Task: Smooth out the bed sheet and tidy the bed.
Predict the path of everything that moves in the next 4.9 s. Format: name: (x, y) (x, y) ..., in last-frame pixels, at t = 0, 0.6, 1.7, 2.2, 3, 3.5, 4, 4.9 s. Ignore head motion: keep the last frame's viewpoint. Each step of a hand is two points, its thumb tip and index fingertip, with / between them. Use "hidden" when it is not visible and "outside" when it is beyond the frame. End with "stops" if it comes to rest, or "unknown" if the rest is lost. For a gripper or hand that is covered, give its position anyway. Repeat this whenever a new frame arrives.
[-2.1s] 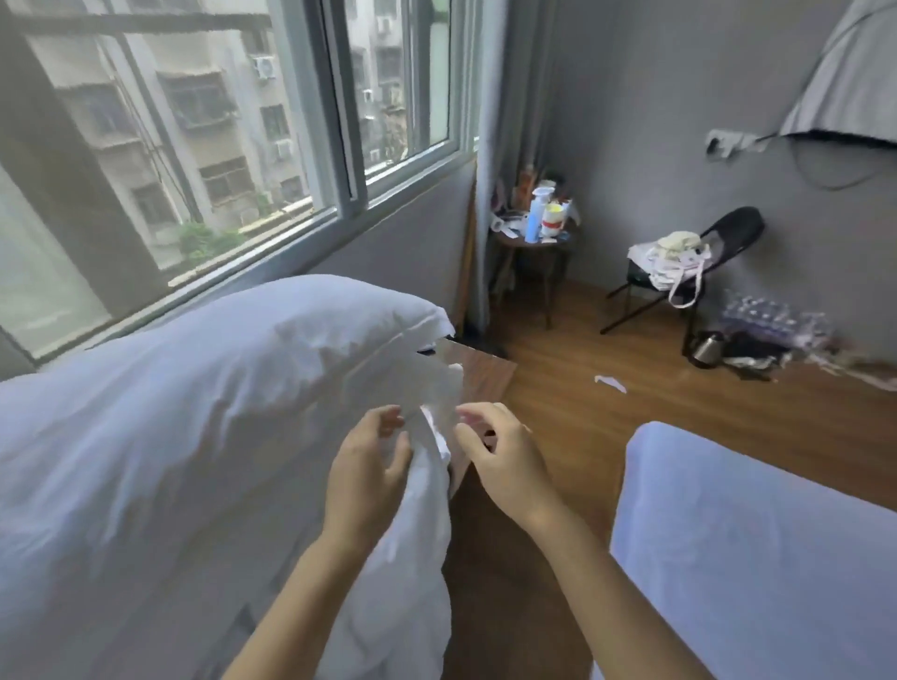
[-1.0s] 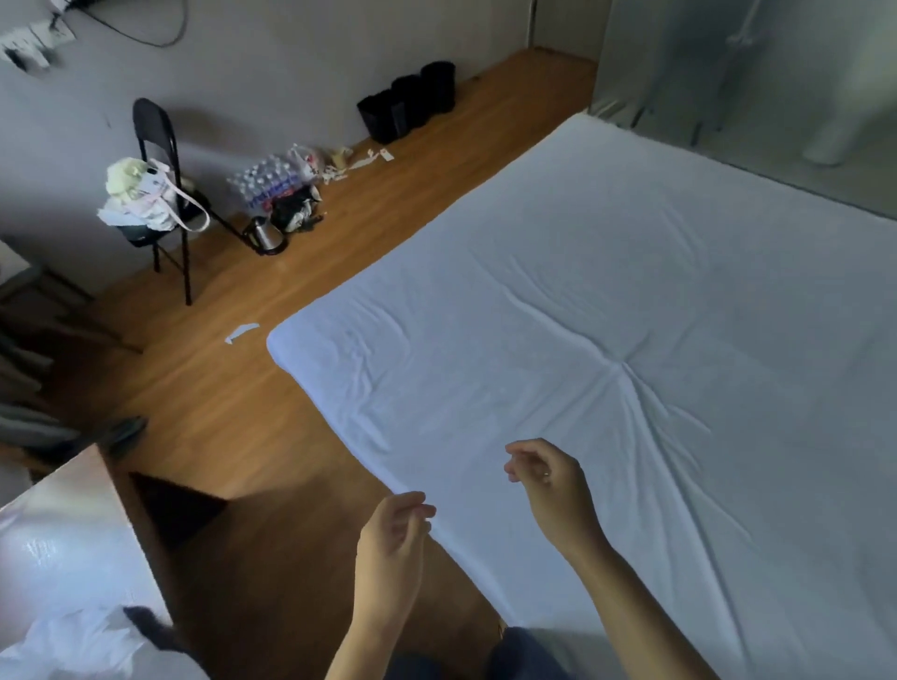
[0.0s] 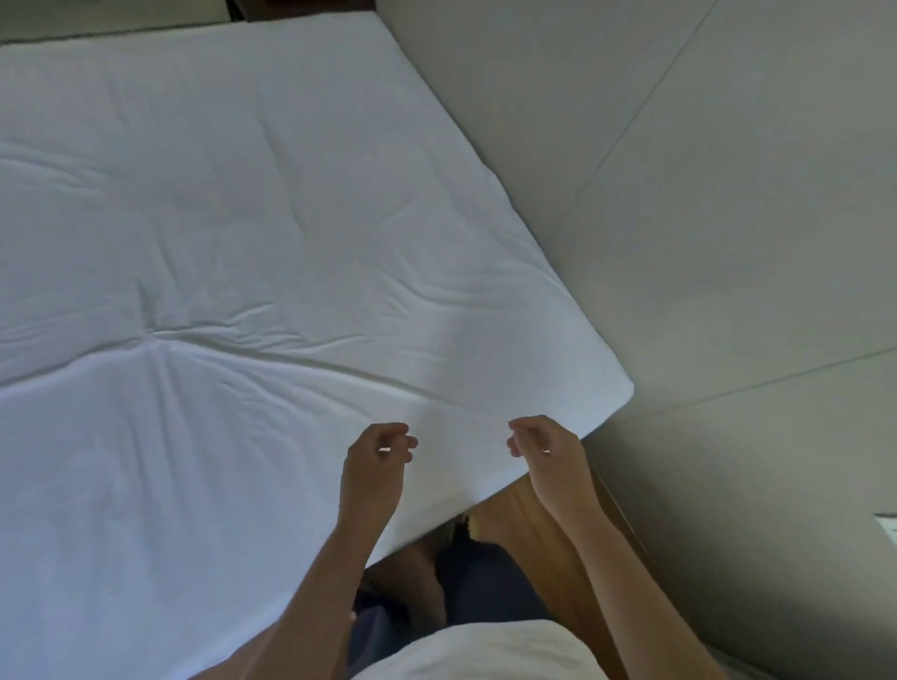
white bed sheet: (196, 308) (196, 308) (196, 308) (196, 308) (446, 255) (443, 252) (446, 249) (453, 253)
left hand: (399, 440)/(410, 430) (558, 343)/(562, 337) (533, 251)/(526, 260) (510, 246)/(497, 257) (504, 252)/(506, 255) (506, 255)/(503, 254) (507, 254)/(508, 256) (516, 252)/(516, 250)
right hand: (518, 430)/(508, 427) (599, 318)/(592, 324) (526, 226)/(530, 230) (500, 231)/(508, 229) (498, 231)/(509, 233) (494, 225)/(505, 233) (501, 217)/(503, 220) (501, 207)/(504, 209)

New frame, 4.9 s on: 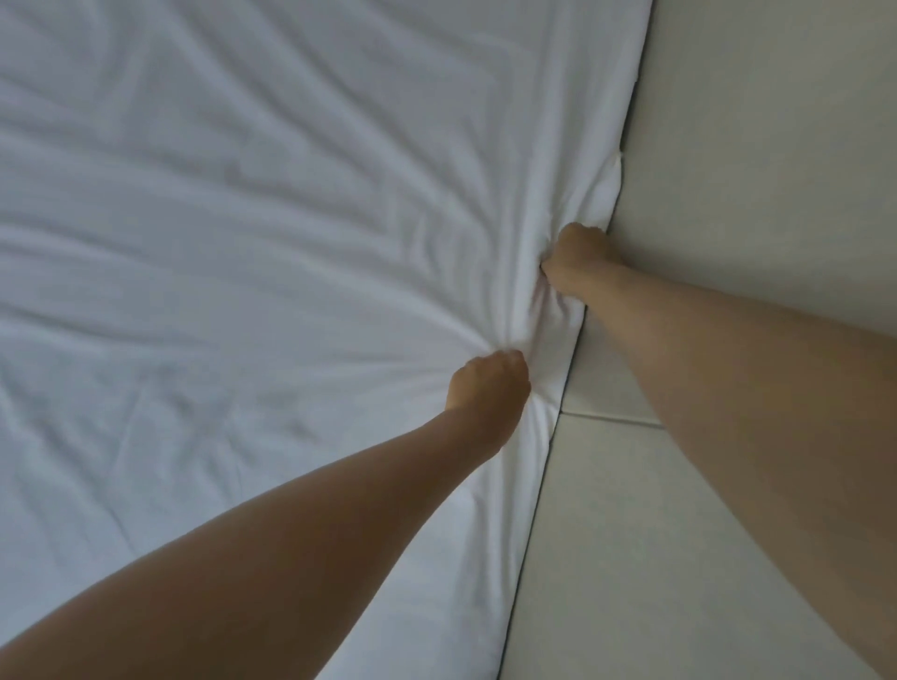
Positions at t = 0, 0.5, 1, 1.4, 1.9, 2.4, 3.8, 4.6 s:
white bed sheet: (266, 266) (288, 292) (265, 310) (84, 236) outside outside outside outside
left hand: (498, 377)/(504, 371) (534, 413)/(512, 392) (539, 395)/(531, 413) (500, 486)/(513, 453) (421, 471)/(433, 445) (252, 448)/(286, 424) outside outside
right hand: (562, 260)/(564, 268) (552, 249)/(564, 274) (568, 265)/(564, 271) (517, 332)/(531, 324) (476, 398)/(492, 382) (320, 392)/(327, 379) outside outside

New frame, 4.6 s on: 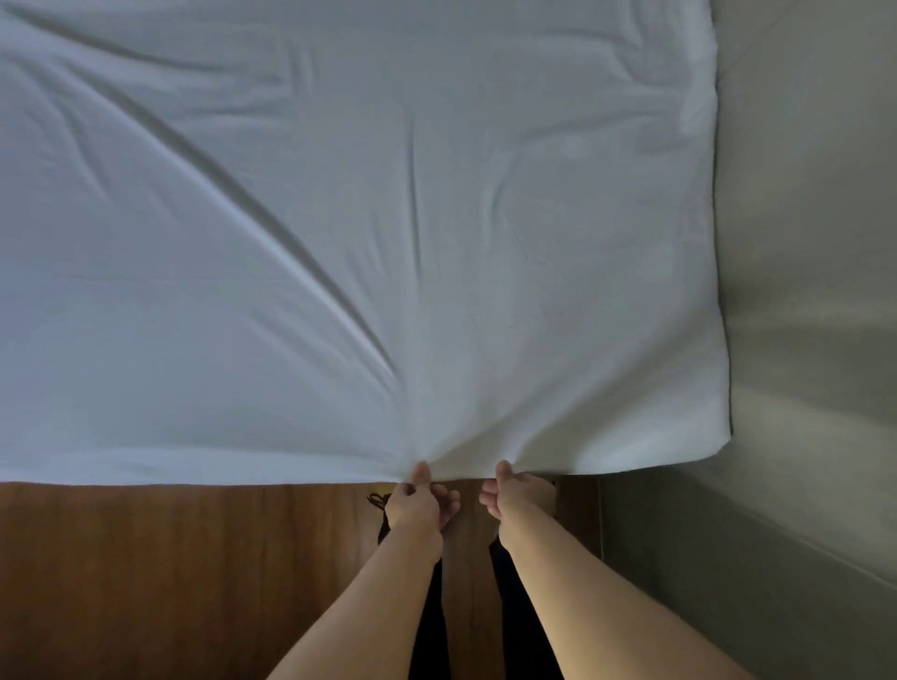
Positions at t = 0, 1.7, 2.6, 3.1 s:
white bed sheet: (336, 196) (80, 238) (116, 102) (98, 146)
left hand: (427, 466)/(439, 481) (130, 448)/(136, 468) (163, 350)/(78, 271) (169, 346)/(72, 267)
right hand: (502, 466)/(496, 482) (224, 434)/(248, 471) (174, 343)/(249, 301) (187, 354)/(251, 304)

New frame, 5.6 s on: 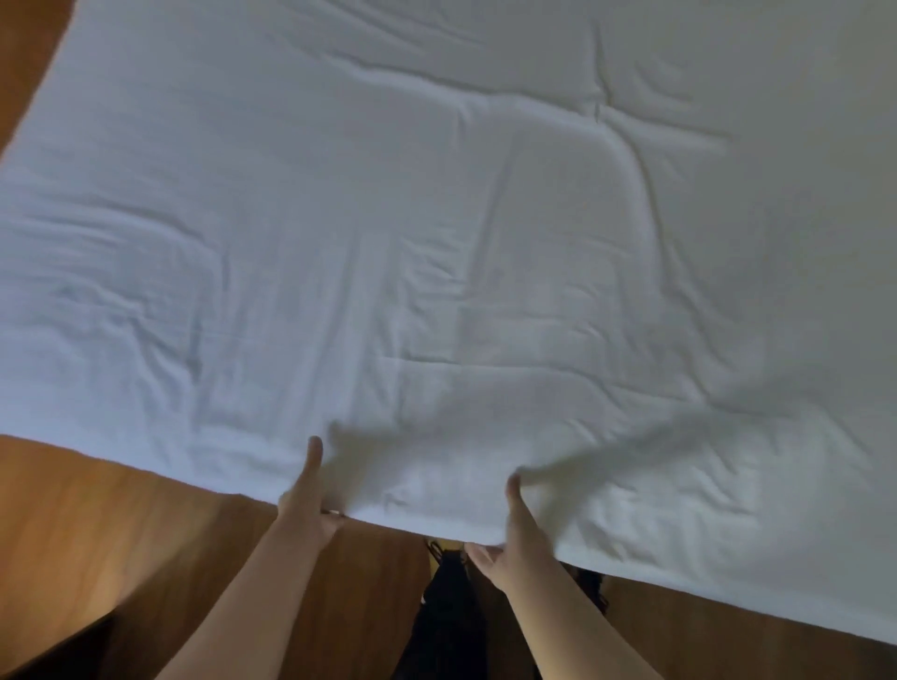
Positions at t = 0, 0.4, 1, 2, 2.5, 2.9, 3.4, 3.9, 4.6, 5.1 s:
white bed sheet: (505, 224) (471, 233) (420, 245) (374, 265) (312, 273) (285, 271) (273, 247) (246, 243) (422, 210) (422, 210)

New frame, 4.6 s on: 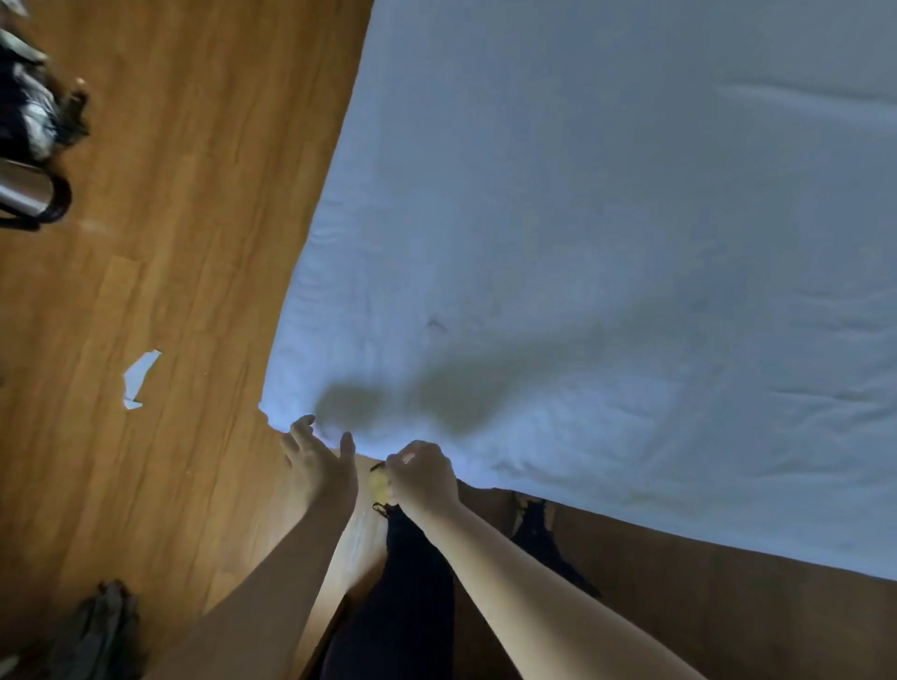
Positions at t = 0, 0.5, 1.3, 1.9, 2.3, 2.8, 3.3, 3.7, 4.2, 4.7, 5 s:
white bed sheet: (617, 238) (617, 238) (617, 238) (617, 238) outside outside outside outside outside stops
left hand: (347, 439)/(316, 425) (289, 380)/(285, 364) (177, 160)/(185, 155) outside outside outside outside outside (432, 16)/(443, 24) (448, 2)/outside (426, 33)/(468, 29)
right hand: (396, 461)/(390, 471) (284, 339)/(300, 337) (291, 155)/(300, 162) (379, 70)/(361, 80) (395, 72)/(386, 57) (376, 71)/(366, 54) (399, 114)/(370, 95) (378, 117)/(356, 97) (426, 80)/(427, 95) (438, 101)/(462, 119) (419, 133)/(431, 154)

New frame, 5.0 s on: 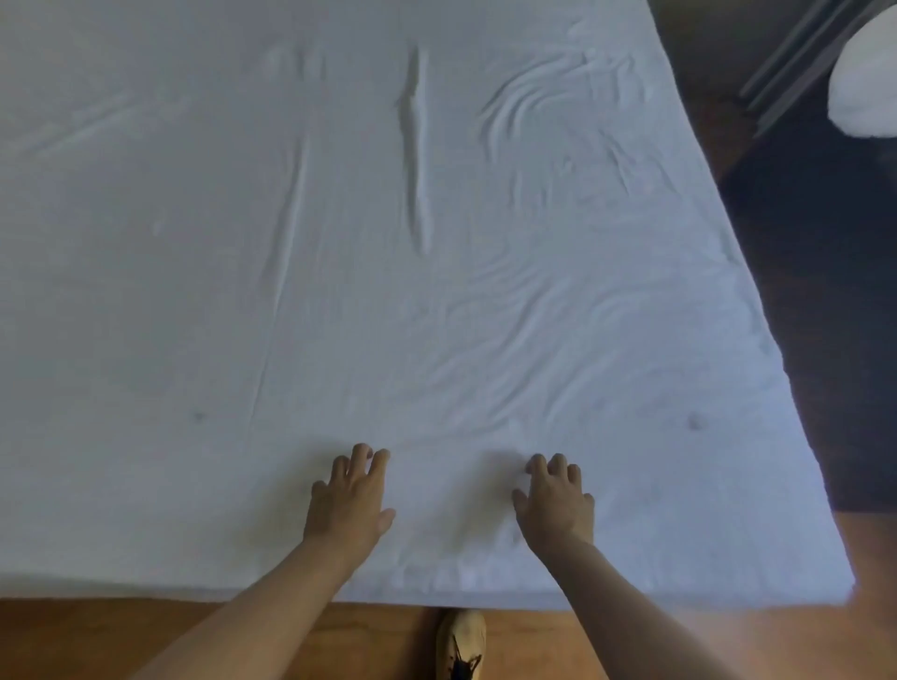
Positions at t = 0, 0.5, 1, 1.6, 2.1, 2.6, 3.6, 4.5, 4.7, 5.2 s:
white bed sheet: (364, 238) (414, 314) (458, 321) (462, 294) (506, 312) (494, 316) (525, 299) (360, 250) stops
left hand: (395, 502)/(386, 450) (501, 565)/(482, 510) (455, 566)/(484, 548) (526, 556)/(508, 531) (520, 570)/(534, 560) (552, 610)/(537, 556) (557, 551)/(556, 474) (299, 528)/(256, 473) (251, 532)/(239, 489) (61, 595)/(71, 554)
right hand: (517, 482)/(529, 465) (588, 518)/(607, 572) (622, 553)/(619, 574) (670, 512)/(659, 585) (695, 541)/(692, 594) (758, 540)/(735, 570) (714, 538)/(750, 518) (418, 605)/(431, 515) (392, 589)/(403, 528) (112, 572)/(139, 536)

